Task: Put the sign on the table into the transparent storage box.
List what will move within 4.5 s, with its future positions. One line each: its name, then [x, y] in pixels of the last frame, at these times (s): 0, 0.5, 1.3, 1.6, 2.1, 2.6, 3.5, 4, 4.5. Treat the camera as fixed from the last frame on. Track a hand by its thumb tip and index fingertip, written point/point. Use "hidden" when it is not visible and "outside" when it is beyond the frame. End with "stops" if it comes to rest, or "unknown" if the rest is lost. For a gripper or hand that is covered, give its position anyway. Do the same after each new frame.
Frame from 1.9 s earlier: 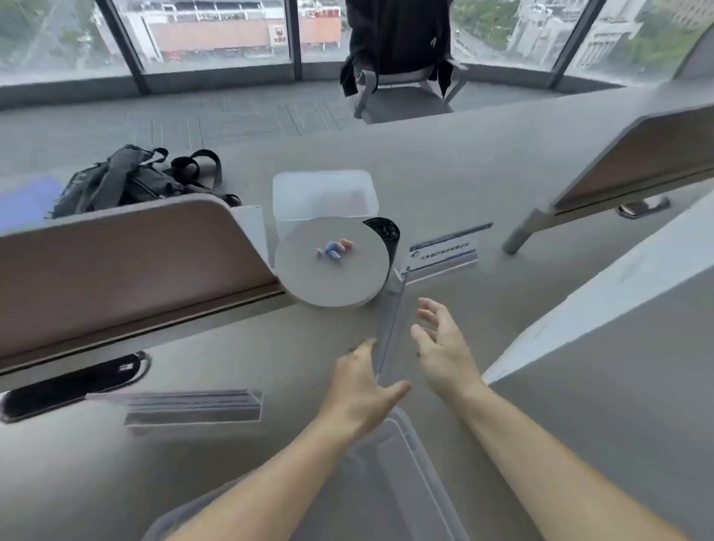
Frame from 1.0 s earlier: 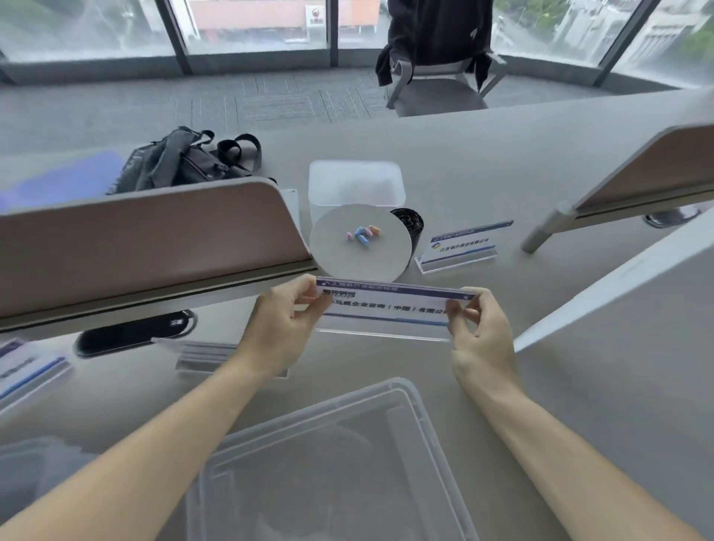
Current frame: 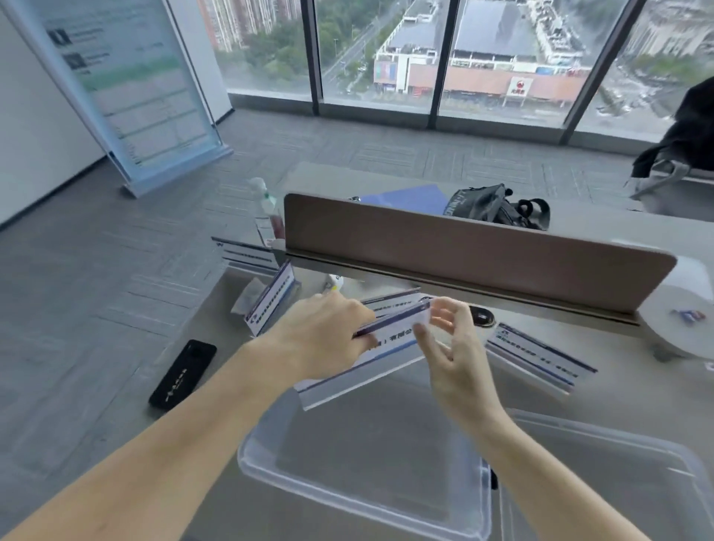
acrylic name sign: [368, 355] [321, 403] [307, 370] [306, 377] [305, 389] stops
left hand: [381, 335]/[357, 338] [314, 383]/[309, 393] [298, 398]/[296, 376] [346, 352]/[340, 335] outside outside outside outside [683, 383]/[683, 391]
right hand: [418, 322]/[426, 304] [327, 391]/[335, 387] [308, 407]/[307, 402] [347, 381]/[347, 373] outside outside outside outside outside

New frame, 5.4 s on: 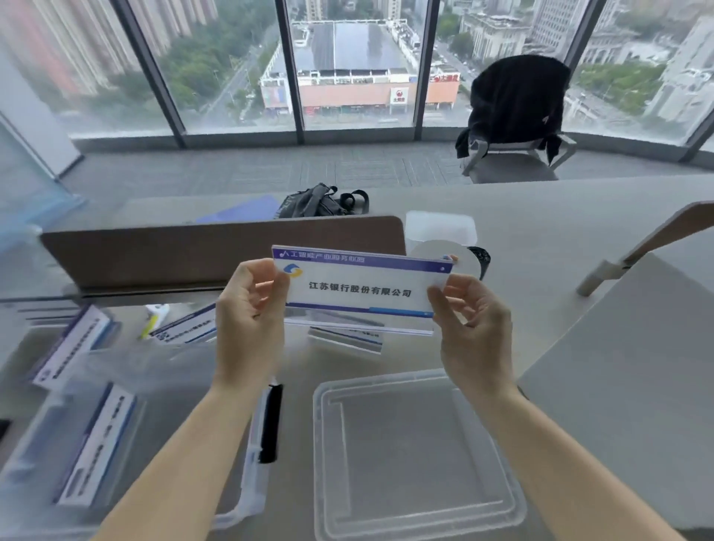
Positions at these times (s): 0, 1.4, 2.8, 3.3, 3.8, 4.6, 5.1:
acrylic name sign: [359, 290] [132, 424] [115, 428] stops
acrylic name sign: [347, 337] [347, 337] [347, 337] [347, 337] [343, 331] [199, 241] [31, 305]
left hand: [287, 272]/[288, 273] [93, 465]/[106, 463] [221, 300]/[222, 287] [297, 321]/[287, 311] [308, 320]/[308, 323] [128, 231]/[134, 221] outside
right hand: [433, 286]/[431, 284] [106, 430]/[119, 421] [285, 284]/[287, 277] [362, 334]/[388, 324] [375, 329]/[372, 343] [257, 226]/[261, 234] [68, 285]/[69, 296]

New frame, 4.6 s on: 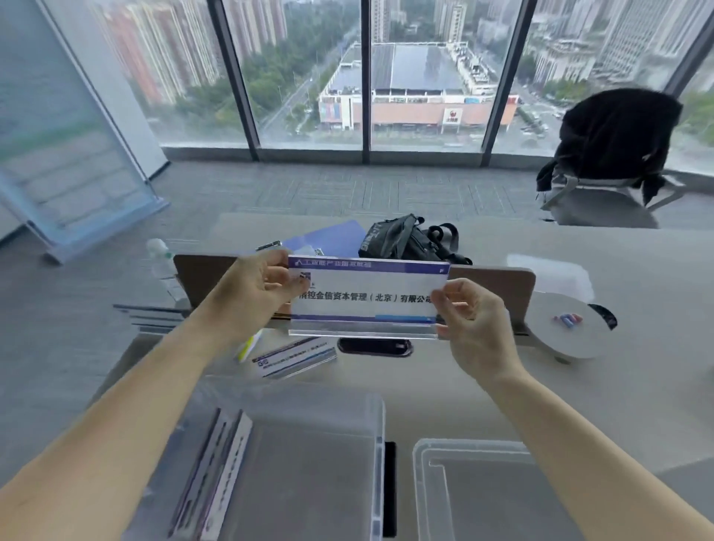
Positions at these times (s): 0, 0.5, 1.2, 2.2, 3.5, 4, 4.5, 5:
acrylic name sign: [366, 297] [196, 353] [244, 482] [245, 464] [246, 443] stops
acrylic name sign: [295, 357] [295, 357] [295, 357] [295, 357] [295, 357] [295, 355] [296, 364] [268, 304]
left hand: [309, 284]/[319, 276] [165, 357]/[171, 313] [225, 470]/[219, 477] [240, 470]/[233, 477] [242, 352]/[239, 336] [264, 360]/[270, 360] [259, 354]/[258, 358] [217, 293]/[219, 285]
right hand: [432, 290]/[431, 296] [256, 338]/[257, 351] [263, 470]/[268, 473] [255, 482]/[254, 472] [320, 332]/[325, 327] [317, 347]/[324, 329] [320, 356]/[318, 356] [299, 289]/[301, 283]

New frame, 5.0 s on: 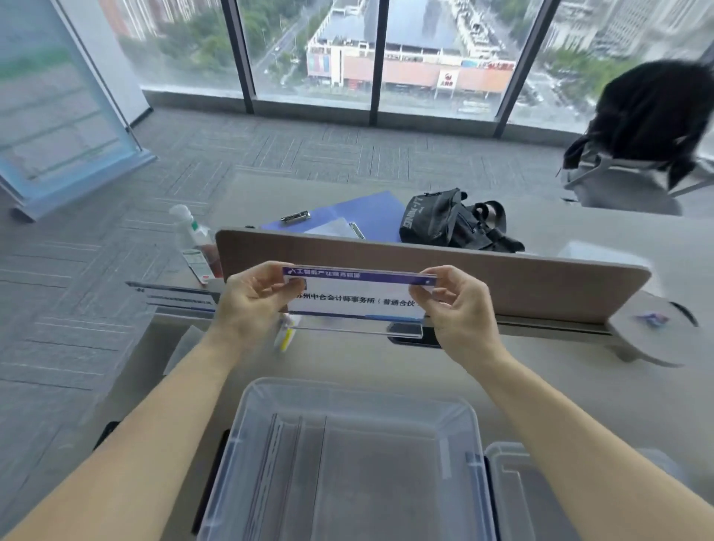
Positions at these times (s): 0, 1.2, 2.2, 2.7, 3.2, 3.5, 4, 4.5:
acrylic name sign: [357, 300] [342, 502] [347, 467] stops
acrylic name sign: [213, 352] [213, 352] [213, 352] [213, 352] [213, 352] [212, 351] [192, 342] [286, 342]
left hand: [302, 288]/[303, 277] [337, 489]/[339, 493] [339, 456]/[330, 445] [135, 386]/[120, 372] [187, 381]/[159, 361] [183, 378]/[185, 388] [144, 348]/[151, 339] [241, 315]/[248, 327]
right hand: [411, 287]/[415, 280] [365, 487]/[387, 469] [370, 451]/[374, 431] [248, 357]/[252, 336] [205, 344]/[208, 324] [225, 331]/[239, 316] [230, 310]/[228, 309] [348, 326]/[350, 332]

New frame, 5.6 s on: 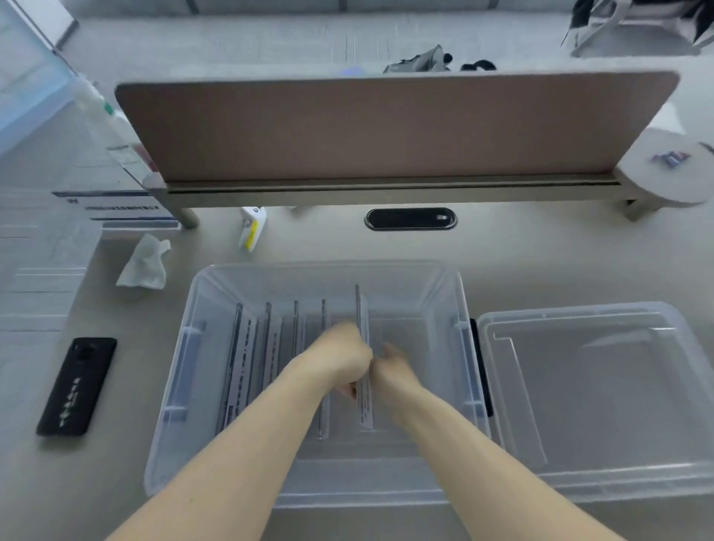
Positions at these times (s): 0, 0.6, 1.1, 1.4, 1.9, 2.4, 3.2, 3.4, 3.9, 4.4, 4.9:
acrylic name sign: [363, 357] [356, 367] [357, 368] [352, 347] stops
acrylic name sign: [117, 210] [117, 210] [117, 210] [117, 210] [117, 210] [115, 208] [123, 220] [98, 218] [62, 209] [249, 197] [376, 283]
left hand: [357, 355]/[364, 361] [347, 369]/[346, 371] [347, 374]/[345, 366] [335, 321]/[333, 326] [26, 227]/[37, 227] [61, 210]/[57, 210] [85, 234]/[86, 236] [55, 229]/[59, 238] outside [137, 179]/[113, 159] [371, 280]/[344, 294]
right hand: [371, 360]/[374, 353] [352, 371]/[355, 370] [358, 374]/[361, 378] [389, 331]/[396, 322] [98, 212]/[104, 204] [118, 215]/[146, 211] [140, 228]/[165, 225] [135, 228]/[165, 224] [127, 185]/[119, 187] [329, 154]/[328, 144] [433, 212]/[419, 179]

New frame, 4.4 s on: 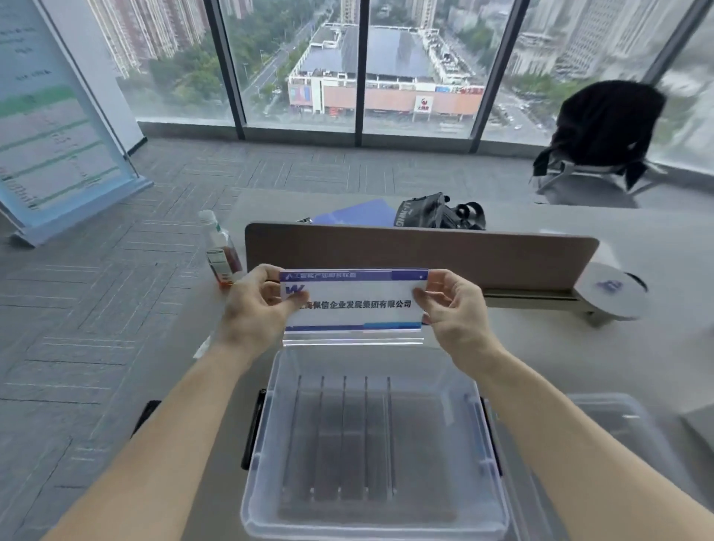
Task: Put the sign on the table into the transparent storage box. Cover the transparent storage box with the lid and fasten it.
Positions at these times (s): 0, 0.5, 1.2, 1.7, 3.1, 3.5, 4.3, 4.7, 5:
acrylic name sign: [353, 305] [429, 362] [418, 436] [412, 441] [414, 426] stops
transparent plastic box lid: [602, 469] [602, 469] [602, 469] [602, 469] [602, 469] [602, 469] [602, 475] [592, 466] [587, 456]
left hand: [308, 295]/[296, 284] [424, 359]/[412, 366] [422, 421]/[417, 420] [416, 425]/[412, 430] [353, 398]/[343, 385] [525, 389]/[516, 376] [541, 434]/[501, 434] [535, 408]/[499, 406] [516, 410]/[487, 396]
right hand: [409, 288]/[410, 284] [462, 321]/[453, 302] [416, 434]/[431, 427] [410, 441]/[406, 441] [486, 397]/[481, 383] [619, 414]/[611, 401] [676, 437]/[678, 433] [650, 438]/[660, 433] [679, 451]/[702, 451]

